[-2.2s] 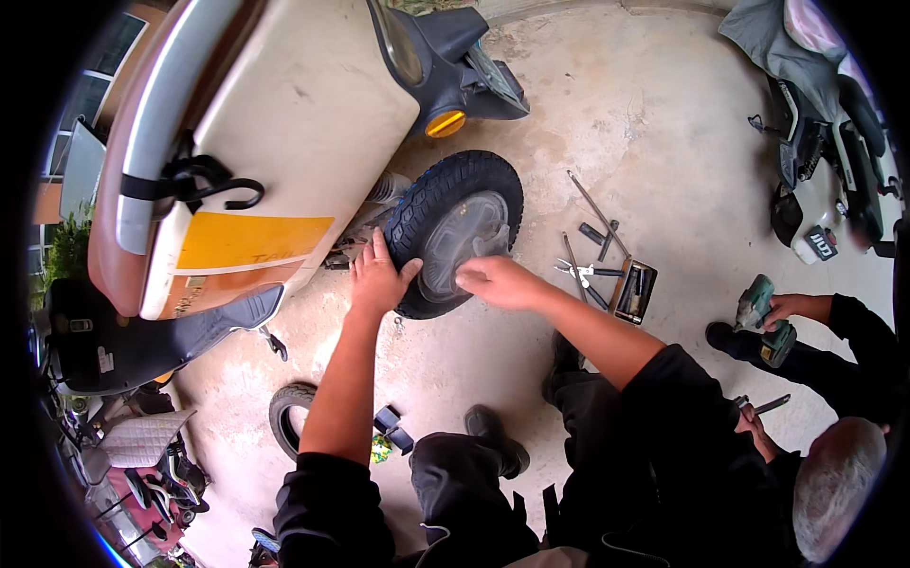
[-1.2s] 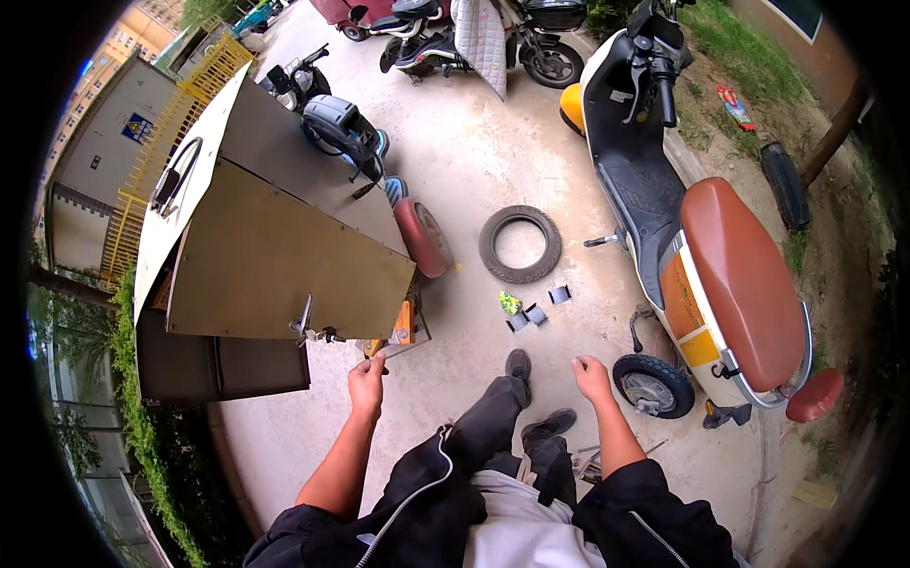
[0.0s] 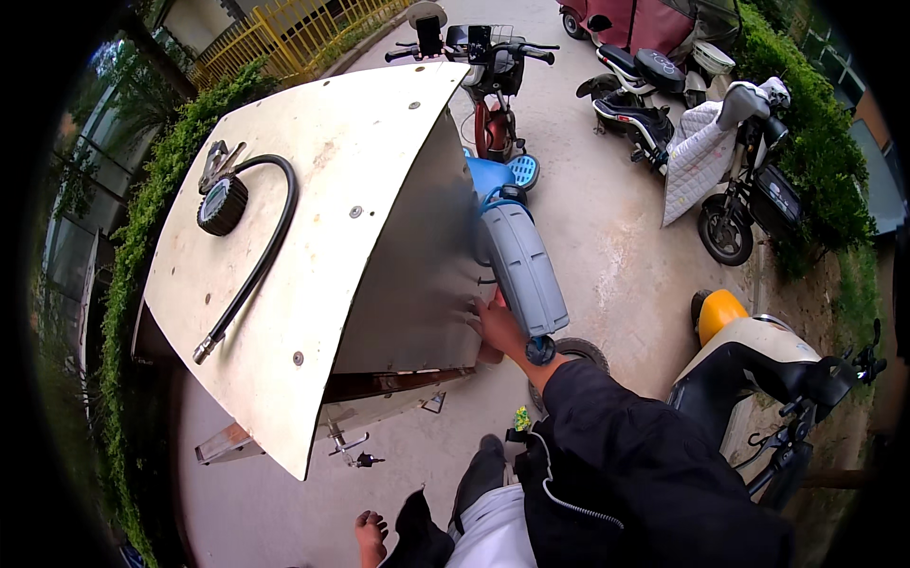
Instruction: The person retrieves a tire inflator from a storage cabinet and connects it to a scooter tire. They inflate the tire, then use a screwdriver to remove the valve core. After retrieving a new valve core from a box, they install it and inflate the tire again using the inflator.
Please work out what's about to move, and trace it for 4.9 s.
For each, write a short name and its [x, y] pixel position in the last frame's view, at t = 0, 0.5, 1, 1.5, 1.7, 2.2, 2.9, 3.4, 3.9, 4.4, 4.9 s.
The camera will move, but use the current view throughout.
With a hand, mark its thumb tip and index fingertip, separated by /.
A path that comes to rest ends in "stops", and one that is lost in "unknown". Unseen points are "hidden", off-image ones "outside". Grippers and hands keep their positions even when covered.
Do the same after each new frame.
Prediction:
blue air hose with coupler: [529, 345] [563, 342] [561, 428] [606, 418] [618, 451] [612, 516] [362, 448] [404, 439] [408, 439] [414, 438] [414, 454]
metal cabinet door with latch and keys: [355, 412] [355, 412] [312, 404] [361, 456] [443, 482] [503, 435] [492, 472] stops
left hand: [374, 512]/[370, 509] [403, 539]/[397, 538] [270, 427]/[284, 413] [384, 513]/[380, 485] [452, 544]/[443, 506] [534, 527]/[537, 492] [381, 399]/[389, 401] [450, 299]/[452, 289] [464, 274]/[462, 263] [460, 262]/[463, 253] [392, 370]/[408, 371]
right hand: [473, 318]/[480, 298] [507, 349]/[514, 342] [551, 470]/[558, 471] outside outside outside [431, 497]/[449, 489] [454, 515]/[471, 508] [458, 521]/[472, 515] [472, 515]/[491, 510] [464, 522]/[480, 516]

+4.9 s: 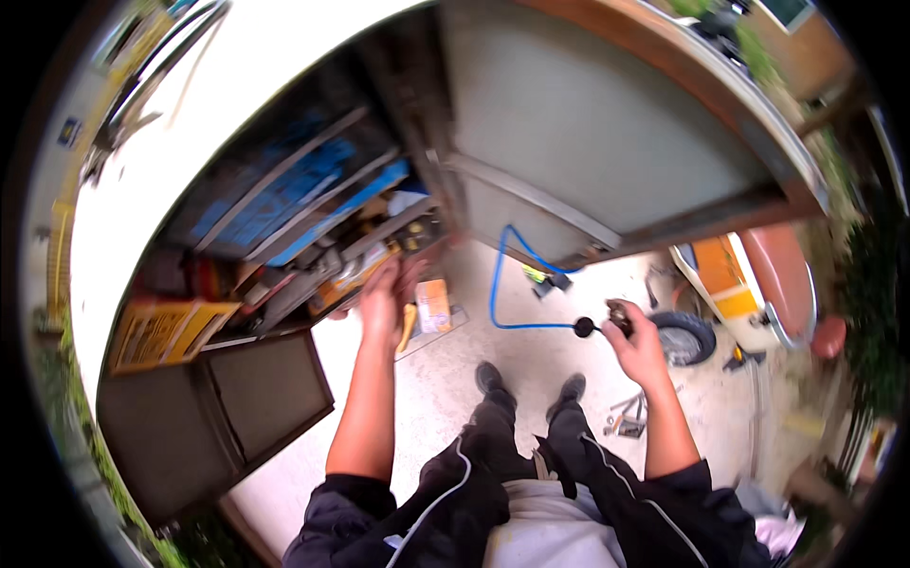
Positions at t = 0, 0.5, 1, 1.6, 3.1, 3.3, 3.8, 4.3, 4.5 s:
tire inflator with gauge and black hose: [128, 106] [128, 106] [164, 110] hidden [793, 303] [769, 342] [725, 394] [696, 384] [693, 386]
blue air hose with coupler: [495, 295] [533, 357] [526, 371] [579, 394] [773, 378] [775, 384] [721, 410] [704, 321] [675, 346]
right hand: [606, 325]/[608, 306] [684, 358]/[683, 345] [686, 383]/[689, 368] [671, 384]/[679, 345] [764, 373]/[755, 370] [737, 392]/[731, 382] [756, 417]/[752, 411] [726, 406]/[723, 405] [720, 397]/[715, 401]

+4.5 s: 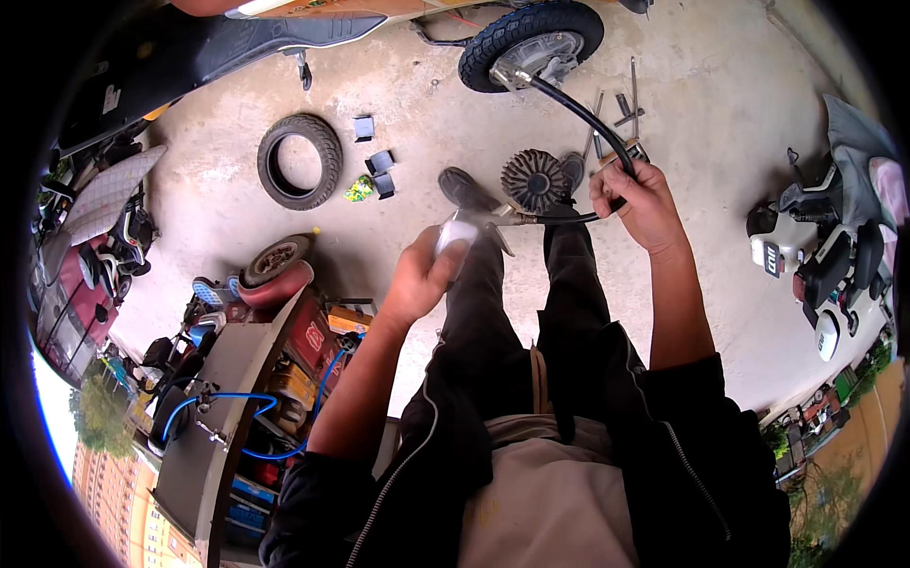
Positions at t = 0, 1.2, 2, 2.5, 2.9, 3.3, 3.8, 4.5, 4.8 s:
scooter wheel with black tire: [530, 48] [530, 48] [533, 54] [546, 62] [550, 64] [551, 65] [541, 60] [529, 53] [529, 51]
tire inflator with gauge and black hose: [532, 203] [515, 122] [571, 121] [571, 113] [581, 117] [575, 114] [566, 102] [555, 100] [552, 101]
blue air hose with coupler: [330, 372] [462, 163] [475, 138] stops
left hand: [460, 245]/[458, 247] [496, 116]/[483, 100] [524, 55]/[507, 26] [545, 66]/[535, 34] [550, 70]/[543, 38] [551, 70]/[546, 36] [544, 60]/[532, 34] [529, 49]/[519, 31] [523, 37]/[509, 20]
right hand: [608, 168]/[605, 181] [553, 50]/[548, 57] [578, 63]/[589, 70] [589, 69]/[602, 73] [595, 70]/[608, 74] [593, 66]/[605, 69] [580, 53]/[591, 45] [566, 42]/[570, 45] [575, 32]/[569, 39]

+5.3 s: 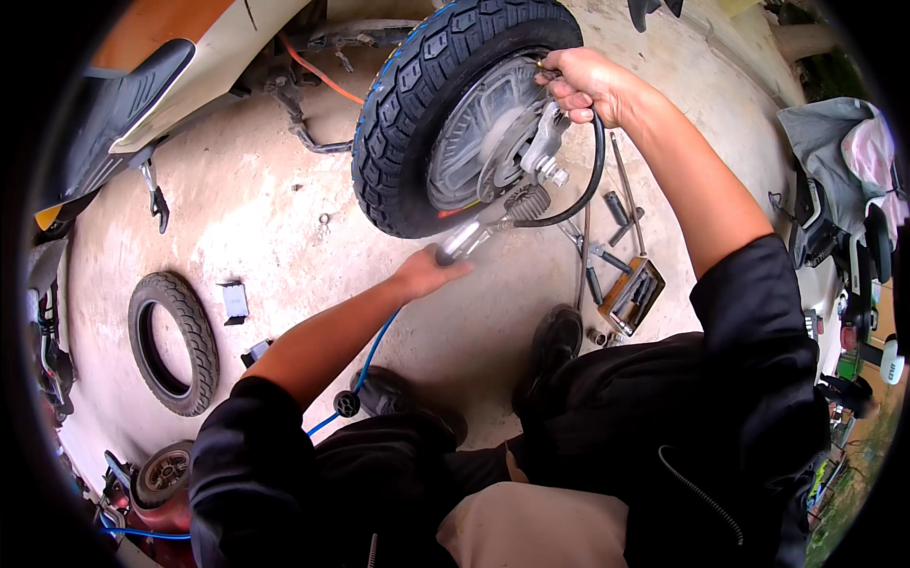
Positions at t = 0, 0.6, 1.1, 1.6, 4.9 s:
scooter wheel with black tire: [466, 118] [466, 118] [466, 118] [466, 118] [472, 176]
tire inflator with gauge and black hose: [520, 212] [530, 214] [504, 240] [499, 242] [377, 331]
blue air hose with coupler: [370, 358] [372, 356] [353, 389] [353, 399] [269, 355]
left hand: [470, 269]/[441, 259] [476, 269]/[448, 261] [443, 301]/[420, 300] [460, 296]/[435, 290] [387, 195]/[380, 72]
right hand: [546, 64]/[541, 80] [545, 64]/[539, 83] [542, 62]/[541, 82] [545, 74]/[560, 67] [533, 154]/[540, 115]

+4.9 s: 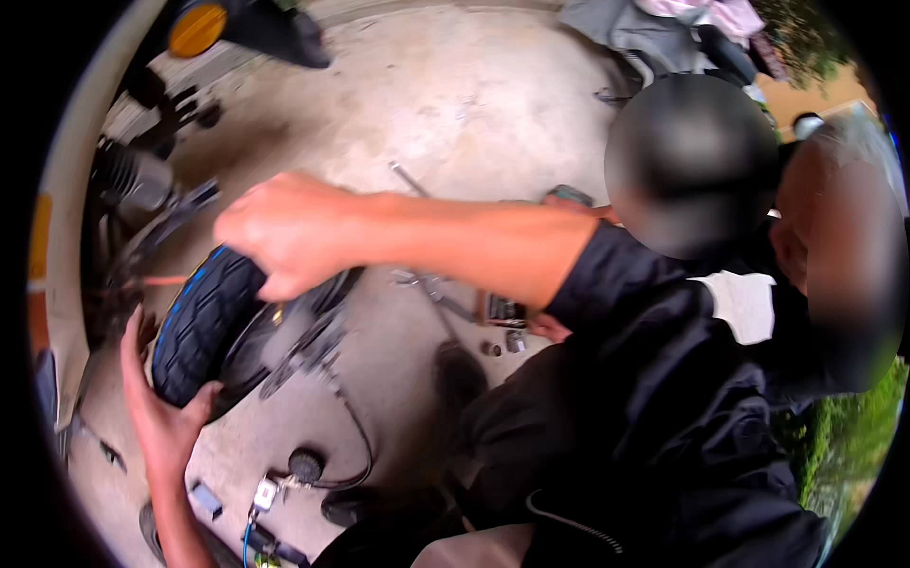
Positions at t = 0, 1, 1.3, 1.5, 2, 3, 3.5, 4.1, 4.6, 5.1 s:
scooter wheel with black tire: [253, 327] [263, 300] [273, 282] [270, 285] [278, 284] [272, 265] [269, 261] [240, 249] [249, 252] [242, 274]
left hand: [207, 388]/[140, 308] [196, 404]/[148, 343] [224, 394]/[167, 330] [227, 394]/[187, 355] [206, 398]/[143, 311] [216, 363]/[169, 310] [220, 338]/[140, 283] [174, 315]/[124, 279] [162, 378]/[158, 352] [183, 362]/[135, 313]
right hand: [270, 283]/[249, 247] [376, 275]/[359, 221] [338, 229]/[305, 155] [327, 245]/[305, 169] [385, 254]/[370, 197] [321, 181]/[311, 145] [303, 238]/[260, 131] [354, 160]/[340, 162] [376, 112]/[347, 140] [283, 138]/[277, 143]

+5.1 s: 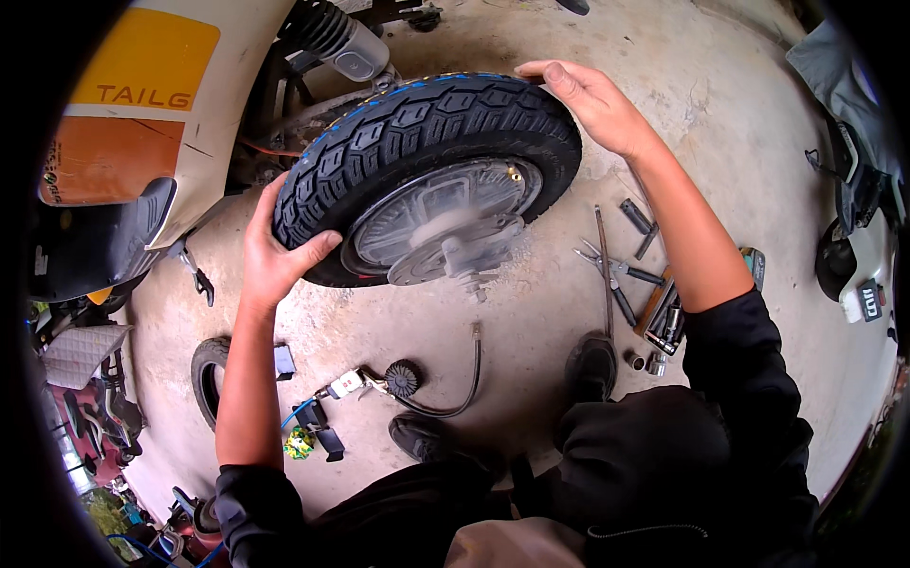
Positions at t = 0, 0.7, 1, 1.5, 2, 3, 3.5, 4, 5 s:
scooter wheel with black tire: [429, 180] [420, 185] [405, 210] [391, 220] [387, 224] [424, 177] [416, 171] stops
tire inflator with gauge and black hose: [402, 381] [402, 381] [402, 381] [402, 381] [402, 381] [403, 382] [402, 362] [459, 346] [492, 194]
blue air hose with coupler: [296, 412] [296, 412] [296, 412] [296, 412] [296, 412] [296, 412] [320, 438] [182, 556] [307, 447]
left hand: [339, 238]/[300, 173] [335, 229]/[303, 144] [314, 262]/[314, 157] [309, 245]/[317, 170] [311, 275]/[279, 194] [379, 100]/[340, 62] [373, 375]/[355, 344] [448, 385]/[414, 346] [486, 286]/[417, 197]
right hand: [542, 71]/[520, 73] [514, 104]/[496, 98] [527, 231]/[515, 151] [500, 225]/[482, 165] [553, 152]/[529, 86] [479, 344]/[499, 348] [491, 318]/[488, 316] [500, 287]/[509, 267] [537, 100]/[541, 95]

